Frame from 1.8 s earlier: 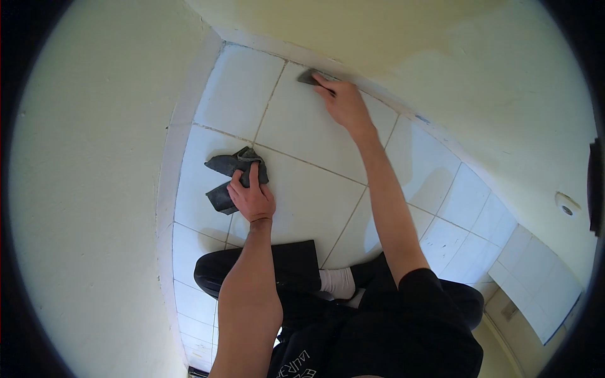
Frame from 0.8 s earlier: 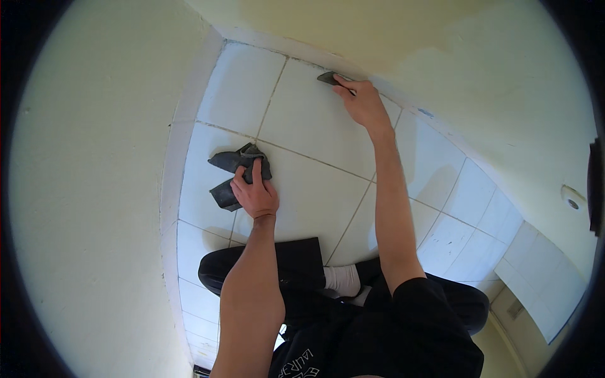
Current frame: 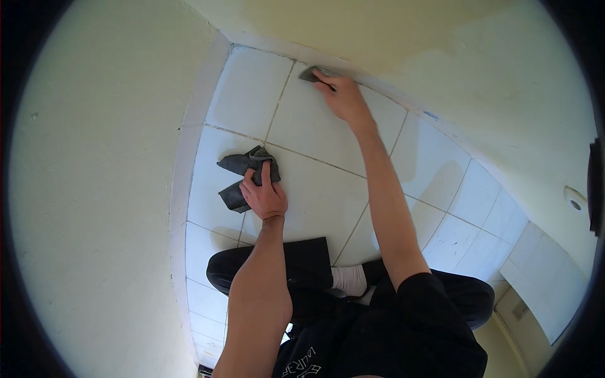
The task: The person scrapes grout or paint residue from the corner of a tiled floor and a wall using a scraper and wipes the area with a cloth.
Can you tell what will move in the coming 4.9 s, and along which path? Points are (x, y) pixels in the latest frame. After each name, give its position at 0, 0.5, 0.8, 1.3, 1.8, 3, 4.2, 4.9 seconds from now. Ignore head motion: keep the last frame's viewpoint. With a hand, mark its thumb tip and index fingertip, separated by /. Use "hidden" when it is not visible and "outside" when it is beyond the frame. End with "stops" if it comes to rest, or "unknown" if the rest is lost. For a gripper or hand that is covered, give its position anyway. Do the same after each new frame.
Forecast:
metal scraper: (316, 77) (344, 85) (295, 68) (314, 75) (318, 75) (348, 88) (342, 88) (356, 147)
right hand: (316, 84)/(317, 72) (339, 91)/(339, 79) (295, 78)/(294, 67) (314, 83)/(314, 71) (314, 83)/(314, 71) (346, 94)/(347, 82) (338, 93)/(338, 81) (354, 162)/(366, 143)

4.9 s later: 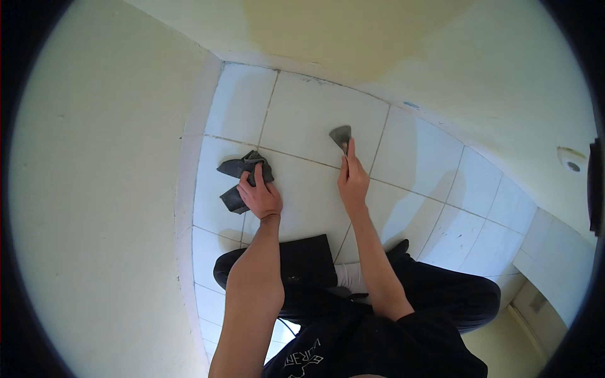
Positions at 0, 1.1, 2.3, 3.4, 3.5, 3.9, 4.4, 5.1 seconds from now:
metal scraper: (344, 145) (321, 156) hidden (318, 155) (323, 155) (329, 165) (286, 151) (299, 128)
dark gray cloth: (246, 178) (267, 92) (332, 114) (252, 165) (256, 164) (255, 169) stops
left hand: (266, 182)/(260, 163) (288, 85)/(279, 77) (356, 106)/(351, 107) (264, 179)/(258, 165) (268, 179)/(263, 163) (275, 182)/(264, 161) (281, 183)/(267, 162) (280, 184)/(266, 162)
right hand: (344, 159)/(352, 139) (323, 176)/(330, 155) (322, 175)/(331, 156) (320, 174)/(330, 155) (324, 175)/(333, 158) (328, 173)/(334, 167) (288, 166)/(289, 156) (306, 138)/(306, 130)

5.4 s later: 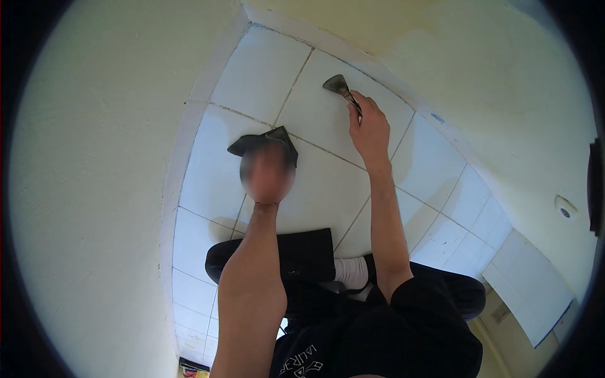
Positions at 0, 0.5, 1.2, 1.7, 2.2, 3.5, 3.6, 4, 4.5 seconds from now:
metal scraper: (343, 92) (343, 90) (329, 70) (339, 68) (330, 70) (341, 71) (339, 72) (343, 84) (346, 88)
right hand: (352, 107)/(354, 96) (352, 105)/(352, 95) (325, 72)/(320, 82) (336, 68)/(331, 76) (332, 66)/(330, 69) (337, 75)/(330, 75) (338, 77)/(331, 76) (340, 84)/(338, 87) (348, 86)/(348, 95)

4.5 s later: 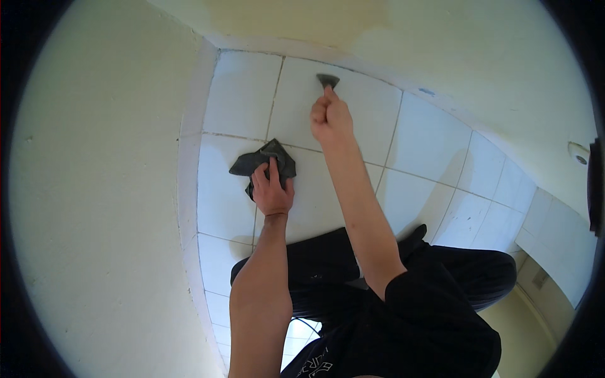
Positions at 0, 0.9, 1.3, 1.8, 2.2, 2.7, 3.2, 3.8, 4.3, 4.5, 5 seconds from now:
metal scraper: (328, 85) (373, 95) (348, 78) (341, 73) (335, 69) (291, 64) (322, 65) (306, 64) (293, 63) (281, 62) (342, 81)
right hand: (330, 83)/(331, 91) (385, 107)/(384, 96) (357, 88)/(359, 78) (348, 82)/(358, 83) (339, 78)/(354, 80) (301, 74)/(312, 74) (327, 72)/(343, 73) (321, 68)/(320, 72) (302, 74)/(310, 77) (287, 74)/(297, 77) (342, 95)/(342, 96)

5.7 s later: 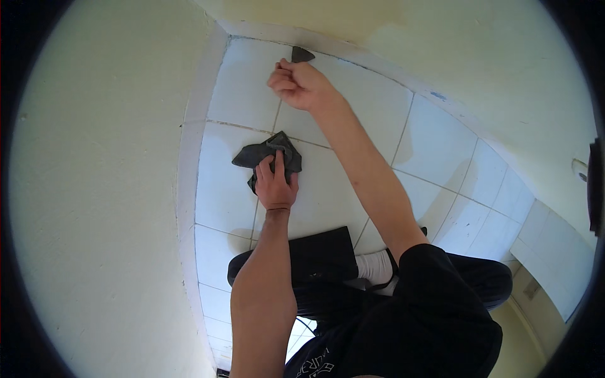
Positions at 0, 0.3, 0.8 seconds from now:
metal scraper: (300, 57) (336, 70) (387, 91)
right hand: (283, 61)/(284, 66) (359, 77)/(359, 77) (388, 99)/(382, 101)

